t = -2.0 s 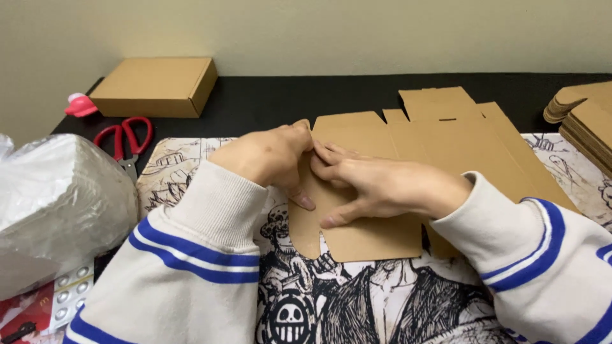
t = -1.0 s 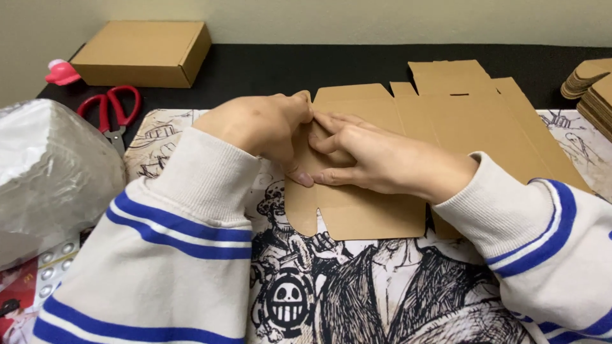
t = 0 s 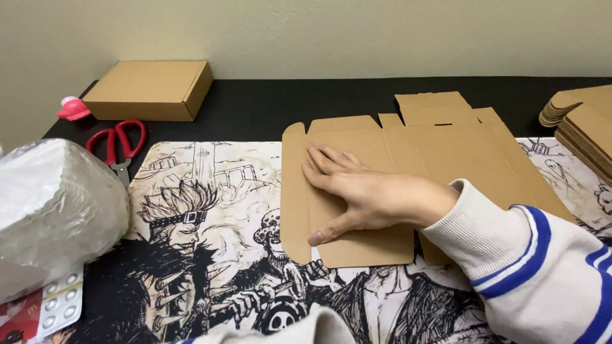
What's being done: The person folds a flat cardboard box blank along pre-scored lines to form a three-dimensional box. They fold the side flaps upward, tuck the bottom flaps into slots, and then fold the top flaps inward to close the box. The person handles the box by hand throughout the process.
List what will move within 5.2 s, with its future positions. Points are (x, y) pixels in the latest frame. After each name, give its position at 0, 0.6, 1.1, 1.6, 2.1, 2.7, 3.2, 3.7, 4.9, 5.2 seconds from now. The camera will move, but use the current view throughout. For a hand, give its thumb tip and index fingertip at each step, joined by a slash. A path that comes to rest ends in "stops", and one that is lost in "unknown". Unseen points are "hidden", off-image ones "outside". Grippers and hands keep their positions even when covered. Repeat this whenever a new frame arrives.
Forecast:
flat brown cardboard box blank: (413, 182) (415, 182) (411, 183) (408, 185) (405, 189) (391, 182) (382, 181) (372, 176) stops
left hand: (455, 207)/(491, 111) (355, 160)/(374, 121) (411, 137)/(467, 63) (310, 138)/(332, 99) (302, 233)/(308, 130) (291, 231)/(301, 133) (299, 238)/(303, 128) (275, 211)/(292, 124) (269, 225)/(283, 134) (278, 225)/(285, 132)
right hand: (316, 243)/(302, 163) (318, 238)/(303, 165) (318, 235)/(302, 165) (309, 226)/(301, 182) (312, 237)/(298, 161) (338, 231)/(316, 146) (345, 231)/(318, 147) (371, 225)/(330, 147) (364, 225)/(327, 147) (361, 223)/(328, 148)

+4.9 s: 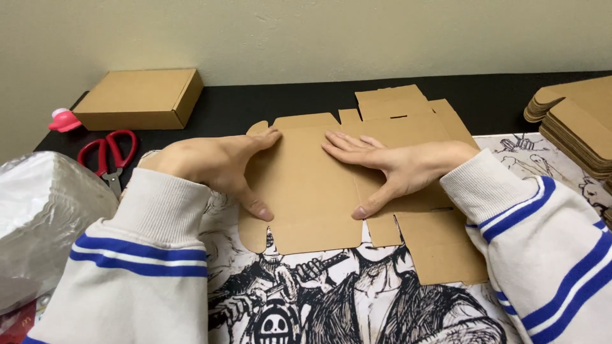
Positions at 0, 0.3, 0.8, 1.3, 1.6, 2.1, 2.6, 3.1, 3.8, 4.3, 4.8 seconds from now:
flat brown cardboard box blank: (366, 172) (368, 172) (367, 173) (364, 174) (351, 178) (334, 178) (333, 176) (333, 177) (331, 176) (318, 179) (317, 180)
left hand: (266, 221)/(278, 133) (276, 221)/(279, 130) (306, 220)/(301, 130) (337, 219)/(314, 128) (320, 224)/(304, 130) (312, 222)/(298, 131) (331, 223)/(310, 128) (334, 225)/(315, 129) (333, 227)/(317, 130) (318, 227)/(305, 131) (354, 227)/(338, 139)
right hand: (360, 218)/(321, 144) (356, 216)/(322, 144) (353, 217)/(321, 143) (348, 217)/(317, 141) (355, 225)/(316, 147) (352, 225)/(316, 146) (345, 223)/(314, 145) (346, 226)/(316, 144) (350, 225)/(317, 145) (422, 220)/(375, 153) (420, 215)/(376, 150)

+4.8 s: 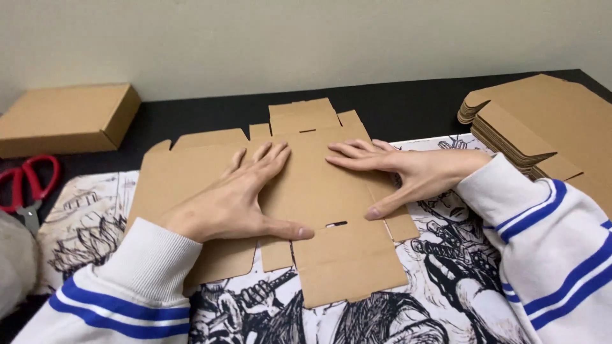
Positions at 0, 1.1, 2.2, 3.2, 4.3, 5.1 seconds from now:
flat brown cardboard box blank: (268, 191) (272, 190) (281, 188) (310, 200) (317, 197) (325, 194)
left hand: (307, 237)/(288, 147) (313, 233)/(288, 146) (320, 232)/(291, 145) (374, 244)/(322, 158) (350, 252)/(330, 159) (349, 251)/(342, 164)
right hand: (370, 218)/(326, 157) (324, 263)/(304, 176) (328, 136)/(328, 112) (357, 138)/(357, 146) (347, 129)/(357, 129) (339, 136)/(344, 133)

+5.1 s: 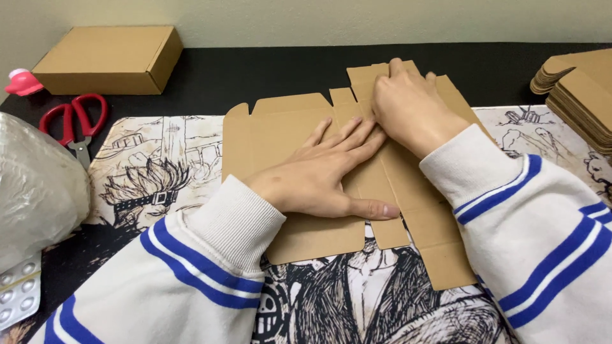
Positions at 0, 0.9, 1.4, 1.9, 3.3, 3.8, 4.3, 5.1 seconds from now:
flat brown cardboard box blank: (363, 161) (365, 162) (365, 162) (365, 163) (381, 151) (365, 148) (368, 139) (367, 140)
left hand: (391, 217)/(390, 127) (392, 218)/(392, 127) (391, 216)/(396, 129) (390, 218)/(386, 135) (383, 213)/(372, 155) (301, 199)/(308, 103) (315, 190)/(297, 97) (247, 209)/(257, 94)
right hand: (383, 101)/(388, 99) (389, 113)/(389, 122) (374, 119)/(375, 128) (358, 132)/(360, 135) (358, 111)/(365, 127) (339, 125)/(365, 119) (340, 160)/(327, 98) (355, 192)/(325, 94)

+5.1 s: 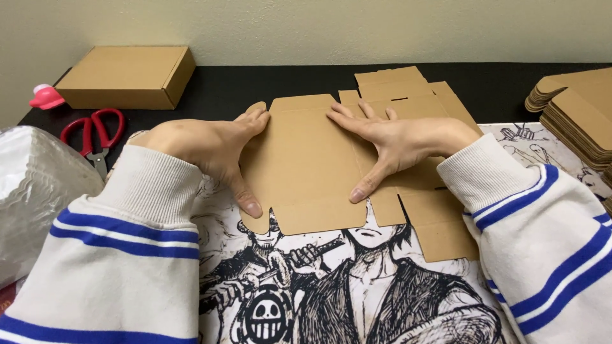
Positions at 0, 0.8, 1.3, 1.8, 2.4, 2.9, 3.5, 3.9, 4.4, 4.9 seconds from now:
flat brown cardboard box blank: (368, 153) (368, 154) (368, 153) (367, 152) (367, 154) (349, 148) (350, 145) (325, 159) stops
left hand: (252, 216)/(263, 108) (273, 202)/(270, 123) (271, 195)/(275, 152) (283, 181)/(272, 154) (308, 130)/(294, 116) (301, 119)/(281, 109) (317, 120)/(307, 103) (309, 116)/(294, 132) (316, 118)/(310, 101) (340, 144)/(315, 107)
right hand: (356, 202)/(328, 109) (332, 203)/(325, 112) (326, 202)/(321, 113) (329, 203)/(321, 114) (339, 201)/(320, 117) (332, 196)/(331, 110) (348, 192)/(335, 115) (329, 210)/(312, 127) (370, 204)/(344, 134) (443, 198)/(399, 127)

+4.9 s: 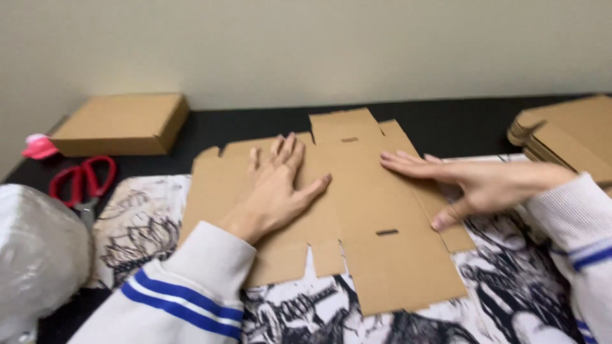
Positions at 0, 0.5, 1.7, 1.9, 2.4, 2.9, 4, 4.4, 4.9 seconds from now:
flat brown cardboard box blank: (315, 199) (314, 203) (315, 196) (314, 196) (313, 197) (317, 203) (313, 213) stops
left hand: (330, 182)/(304, 146) (354, 243)/(324, 151) (353, 242)/(327, 150) (353, 243)/(327, 150) (355, 217)/(328, 149) (360, 215)/(337, 158) (360, 191)/(343, 155) stops
right hand: (435, 233)/(386, 163) (433, 266)/(377, 163) (353, 146)/(353, 125) (353, 146)/(353, 127) (355, 147)/(344, 130) (354, 149)/(348, 135) (347, 156)/(333, 141) stops

